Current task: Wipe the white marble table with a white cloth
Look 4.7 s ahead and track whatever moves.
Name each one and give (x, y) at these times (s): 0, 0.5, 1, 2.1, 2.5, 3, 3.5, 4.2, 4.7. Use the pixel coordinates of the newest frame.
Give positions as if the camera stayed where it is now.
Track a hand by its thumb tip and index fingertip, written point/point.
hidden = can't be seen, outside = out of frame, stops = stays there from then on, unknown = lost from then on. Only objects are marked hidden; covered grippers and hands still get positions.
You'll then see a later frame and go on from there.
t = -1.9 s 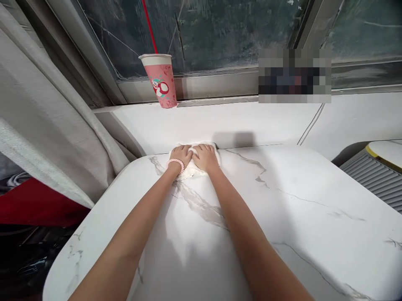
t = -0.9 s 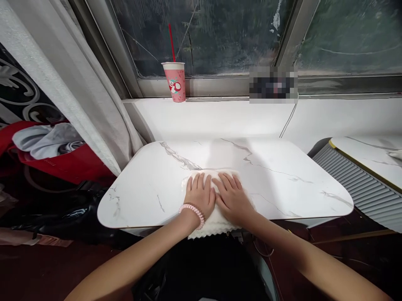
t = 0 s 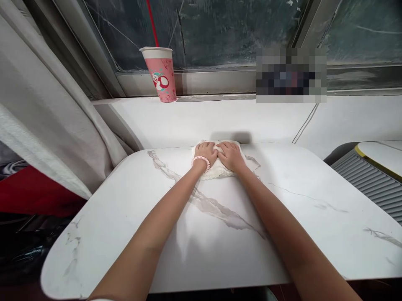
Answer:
white cloth: (217, 161) (220, 156) (230, 185) (250, 174) (247, 160) (252, 161) (265, 204) (323, 221) (281, 171)
left hand: (214, 149)/(214, 145) (216, 145)/(216, 142) (225, 171)/(223, 163) (248, 163)/(244, 155) (246, 149)/(243, 145) (250, 152)/(246, 145) (271, 194)/(259, 177) (323, 203)/(309, 181) (278, 158)/(270, 150)
right hand: (218, 152)/(215, 147) (222, 147)/(218, 144) (233, 175)/(228, 166) (252, 161)/(245, 157) (250, 147)/(244, 144) (254, 151)/(248, 146) (274, 191)/(260, 179) (328, 202)/(309, 189) (282, 157)/(272, 153)

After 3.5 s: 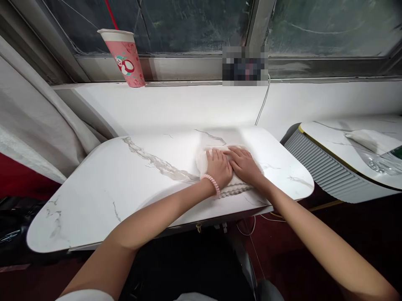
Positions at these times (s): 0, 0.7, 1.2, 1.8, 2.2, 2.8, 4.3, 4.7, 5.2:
white cloth: (226, 171) (264, 177) (242, 147) (232, 139) (235, 147) (233, 185) (201, 140) (199, 154) (188, 201)
left hand: (229, 163)/(222, 152) (263, 165)/(258, 151) (239, 137)/(235, 131) (230, 128)/(228, 126) (234, 138)/(231, 132) (230, 173)/(227, 161) (197, 130)/(199, 128) (196, 144)/(196, 138) (185, 184)/(187, 172)
right hand: (231, 160)/(223, 154) (267, 164)/(258, 157) (242, 136)/(236, 134) (234, 127)/(229, 125) (237, 138)/(232, 134) (233, 173)/(228, 163) (202, 130)/(199, 127) (200, 144)/(197, 138) (190, 184)/(187, 172)

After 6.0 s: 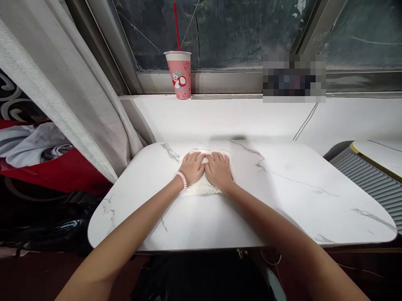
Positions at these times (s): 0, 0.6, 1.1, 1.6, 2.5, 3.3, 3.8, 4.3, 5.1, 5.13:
white cloth: (204, 173) (193, 151) (181, 166) (147, 229) (169, 158) (178, 163) (192, 212) (204, 182) (210, 150) (210, 149)
left hand: (203, 164)/(205, 156) (193, 142)/(195, 139) (180, 157)/(183, 151) (145, 211)/(152, 193) (165, 142)/(170, 143) (175, 149)/(177, 147) (188, 192)/(190, 180) (200, 167)/(199, 161) (208, 138)/(208, 137) (208, 139)/(208, 137)
right hand: (209, 163)/(206, 157) (196, 141)/(195, 139) (182, 156)/(183, 151) (147, 215)/(152, 194) (170, 148)/(170, 145) (180, 153)/(179, 150) (193, 201)/(192, 188) (205, 171)/(201, 164) (212, 141)/(209, 138) (213, 141)/(209, 139)

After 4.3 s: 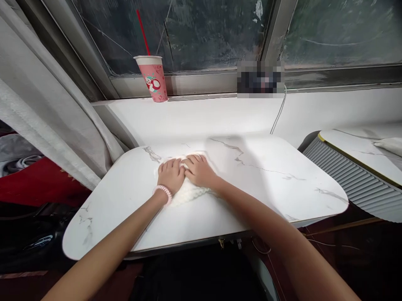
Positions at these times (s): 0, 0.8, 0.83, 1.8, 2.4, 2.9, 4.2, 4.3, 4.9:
white cloth: (186, 181) (192, 149) (192, 149) (226, 206) (217, 160) (219, 148) (300, 196) (296, 191) (244, 150)
left hand: (181, 167)/(181, 161) (189, 139)/(190, 137) (190, 139)/(190, 137) (220, 188)/(218, 177) (211, 149)/(212, 147) (215, 137)/(215, 137) (296, 183)/(283, 170) (291, 177)/(282, 168) (240, 139)/(238, 137)
right hand: (185, 170)/(181, 164) (194, 140)/(191, 139) (194, 141)/(191, 139) (226, 193)/(219, 182) (216, 150)/(212, 149) (220, 137)/(215, 136) (302, 184)/(287, 174) (298, 178)/(285, 171) (244, 140)/(239, 138)

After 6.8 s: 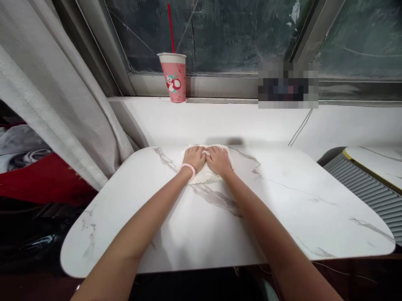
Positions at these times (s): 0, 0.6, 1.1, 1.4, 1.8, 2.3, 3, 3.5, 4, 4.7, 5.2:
white cloth: (205, 166) (184, 157) (171, 181) (141, 228) (129, 209) (163, 161) (167, 173) (178, 232) (197, 184) (203, 154) (211, 171)
left hand: (204, 152)/(206, 150) (180, 147)/(183, 144) (168, 169)/(172, 162) (136, 208)/(142, 194) (127, 192)/(133, 182) (160, 150)/(163, 146) (163, 162)/(167, 157) (171, 212)/(173, 196) (194, 169)/(195, 162) (201, 143)/(200, 141) (207, 160)/(208, 155)
right hand: (209, 155)/(205, 151) (185, 148)/(183, 146) (171, 172)/(173, 163) (138, 216)/(142, 198) (130, 197)/(131, 185) (163, 151)/(163, 149) (166, 164)/(166, 159) (179, 218)/(174, 203) (198, 174)/(195, 167) (205, 146)/(201, 143) (213, 164)/(208, 158)

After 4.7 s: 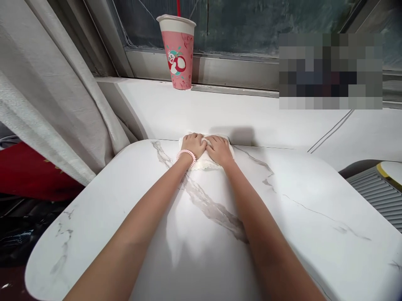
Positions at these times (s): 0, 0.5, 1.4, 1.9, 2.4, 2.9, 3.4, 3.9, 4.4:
white cloth: (206, 154) (213, 175) (248, 208) (237, 163) (248, 162) (271, 217) (312, 257) (290, 191) (274, 165)
left hand: (204, 141)/(204, 138) (209, 162)/(211, 156) (244, 190)/(242, 178) (236, 150)/(236, 148) (247, 150)/(246, 146) (268, 200)/(261, 183) (313, 238)/(299, 210) (288, 176)/(283, 169) (273, 151)/(271, 148)
right hand: (208, 144)/(204, 140) (216, 168)/(210, 160) (252, 194)/(241, 180) (242, 153)/(235, 146) (252, 152)/(247, 146) (274, 204)/(262, 188) (319, 244)/(302, 219) (296, 179)/(284, 170) (279, 153)/(271, 148)

